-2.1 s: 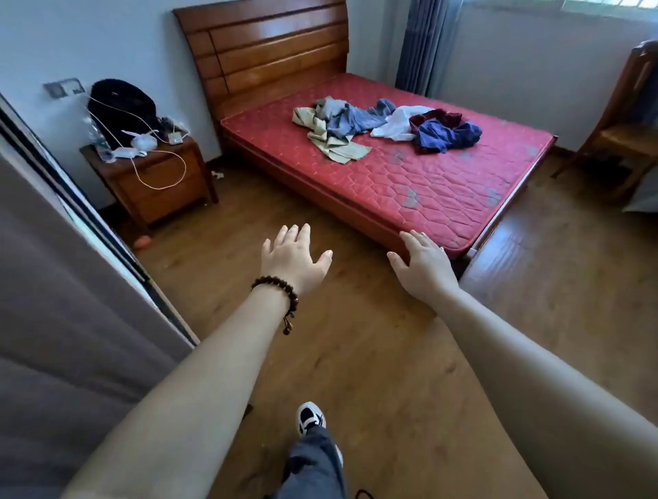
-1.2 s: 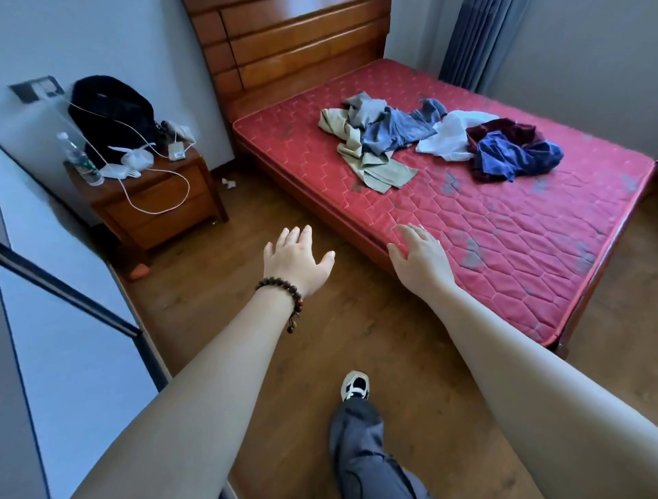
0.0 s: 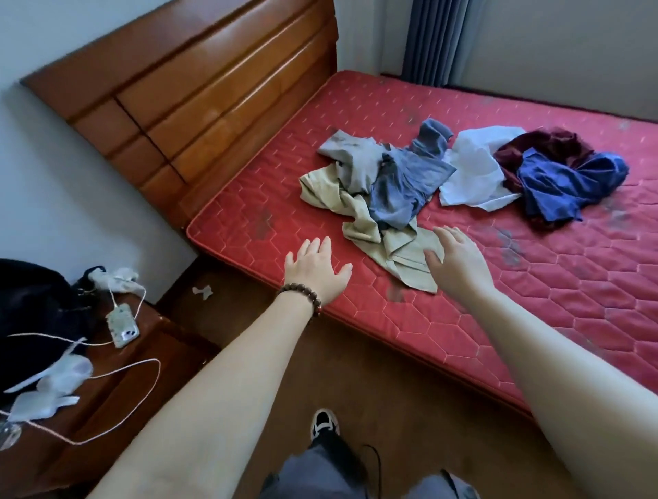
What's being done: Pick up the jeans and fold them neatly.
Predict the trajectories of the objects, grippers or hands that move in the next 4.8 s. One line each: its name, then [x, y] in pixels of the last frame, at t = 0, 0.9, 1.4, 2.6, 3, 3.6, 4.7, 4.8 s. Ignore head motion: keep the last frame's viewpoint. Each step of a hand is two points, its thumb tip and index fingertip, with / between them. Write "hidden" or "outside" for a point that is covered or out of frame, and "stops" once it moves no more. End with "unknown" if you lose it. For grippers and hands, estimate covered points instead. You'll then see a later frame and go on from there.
blue denim jeans: [409, 179] [409, 179] [409, 179] [402, 173] [419, 107] [411, 28] outside outside
left hand: [348, 261]/[324, 234] [353, 165]/[344, 148] [365, 137]/[358, 123] [377, 151]/[373, 135] [412, 80]/[420, 62] outside outside outside
right hand: [427, 249]/[435, 227] [403, 167]/[414, 157] [408, 142]/[418, 134] [405, 155]/[401, 152] [437, 67]/[430, 63] outside outside outside

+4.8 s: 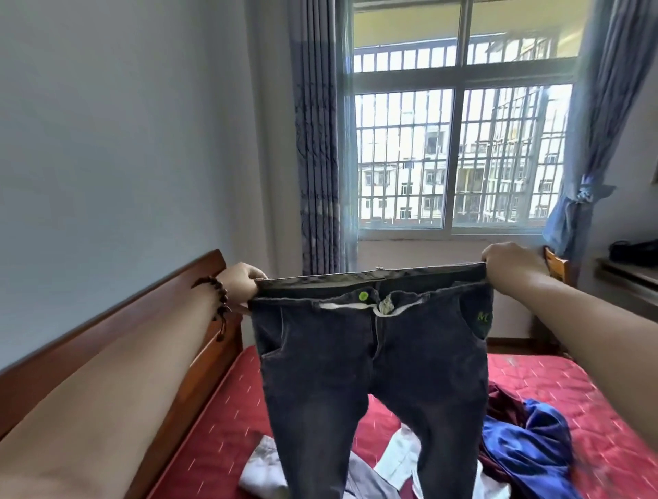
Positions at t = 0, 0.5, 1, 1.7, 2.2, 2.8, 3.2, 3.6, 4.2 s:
blue denim jeans: [375, 370] [371, 372] [369, 353] [361, 339] [357, 336] [417, 440] hidden hidden hidden
left hand: [251, 291]/[271, 296] [273, 292]/[281, 250] [256, 240]/[257, 238] [340, 216]/[351, 219] [325, 201]/[334, 197] [356, 222]/[356, 218] outside unknown
right hand: [505, 274]/[491, 275] [466, 270]/[465, 242] [489, 224]/[488, 220] [392, 219]/[382, 219] [418, 189]/[433, 171] [482, 229]/[485, 214] outside unknown

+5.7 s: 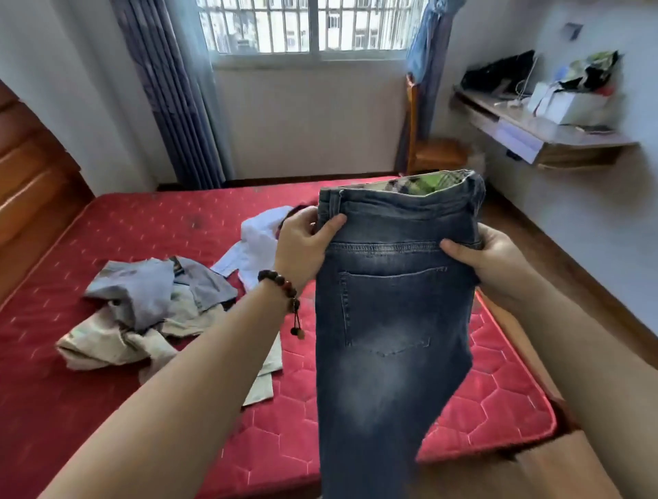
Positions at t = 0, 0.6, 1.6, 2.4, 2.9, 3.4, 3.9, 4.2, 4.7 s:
blue denim jeans: [386, 360] [378, 328] [382, 336] [380, 348] stops
left hand: [342, 215]/[343, 218] [360, 233]/[354, 236] [360, 266]/[351, 256] [376, 271]/[374, 262] [375, 296]/[371, 283] [373, 344]/[369, 327] [371, 407]/[368, 385] [376, 449]/[368, 423] [357, 429]/[352, 418]
right hand: [441, 244]/[438, 229] [400, 247]/[403, 244] [400, 268]/[403, 258] [376, 271]/[377, 261] [379, 296]/[382, 287] [377, 344]/[377, 332] [377, 409]/[378, 393] [381, 450]/[382, 429] [402, 440]/[406, 424]

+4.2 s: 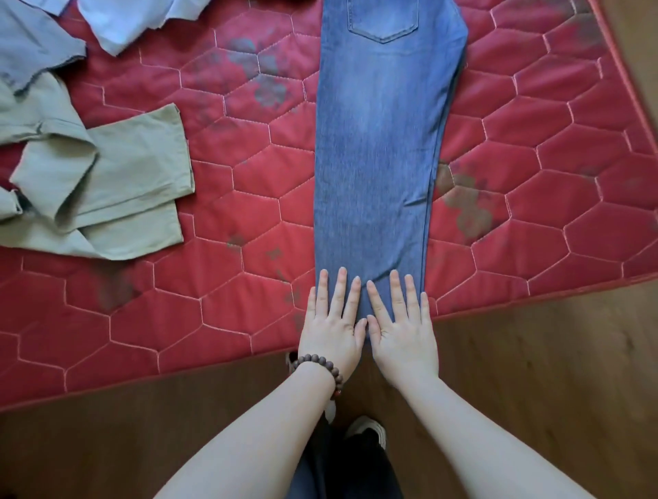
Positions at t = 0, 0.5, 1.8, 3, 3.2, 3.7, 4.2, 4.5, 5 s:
blue denim jeans: [377, 144] [376, 150] [379, 160] [382, 152] stops
left hand: [364, 315]/[351, 276] [330, 289]/[322, 270] [328, 216]/[329, 211] [343, 106]/[314, 83] [372, 129]/[358, 92] [370, 192]/[344, 167] [361, 333]/[355, 291] [352, 332]/[345, 308] [354, 280]/[341, 241]
right hand: [372, 315]/[376, 282] [411, 301]/[420, 274] [421, 225]/[421, 229] [450, 78]/[464, 73] [376, 117]/[375, 93] [397, 175]/[413, 153] [379, 313]/[396, 284] [380, 325]/[389, 300] [365, 243]/[366, 208]

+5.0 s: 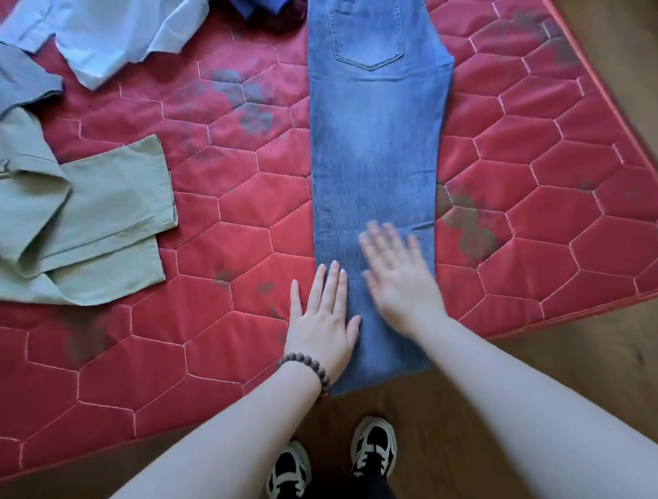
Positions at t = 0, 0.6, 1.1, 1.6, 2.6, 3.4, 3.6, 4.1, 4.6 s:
blue denim jeans: [374, 175] [374, 175] [374, 175] [377, 157] [376, 168] [376, 182] stops
left hand: [356, 312]/[338, 269] [358, 314]/[340, 269] [320, 331]/[348, 309] [340, 176]/[343, 210] [331, 273]/[335, 275] [318, 305]/[311, 288] [368, 313]/[361, 274] [355, 268]/[350, 237] [302, 250]/[325, 218]
right hand: [365, 270]/[364, 233] [448, 253]/[468, 227] [442, 353]/[398, 309] [438, 188]/[423, 193] [412, 270]/[408, 273] [423, 306]/[433, 278] [373, 324]/[371, 285] [378, 268]/[384, 235] [416, 257]/[404, 223]

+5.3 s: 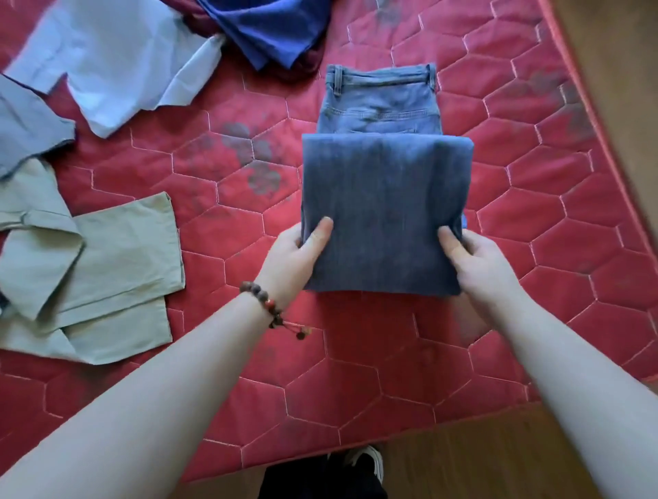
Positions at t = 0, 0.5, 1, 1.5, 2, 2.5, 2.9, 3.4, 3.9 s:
blue denim jeans: [383, 190] [380, 189] [379, 200] [379, 200] [379, 192] [371, 179] [371, 175] [371, 175] [376, 191]
left hand: [334, 225]/[344, 238] [334, 269]/[335, 261] [365, 273]/[361, 238] [301, 252]/[338, 241] [314, 208]/[305, 227] [319, 171]/[315, 170] [360, 164]/[364, 128] [344, 170]/[340, 133] [349, 193]/[340, 153]
right hand: [436, 229]/[425, 248] [412, 276]/[413, 269] [367, 279]/[369, 248] [453, 266]/[422, 242] [444, 246]/[432, 247] [426, 182]/[442, 176] [363, 169]/[368, 142] [407, 176]/[427, 147] [394, 186]/[414, 141]

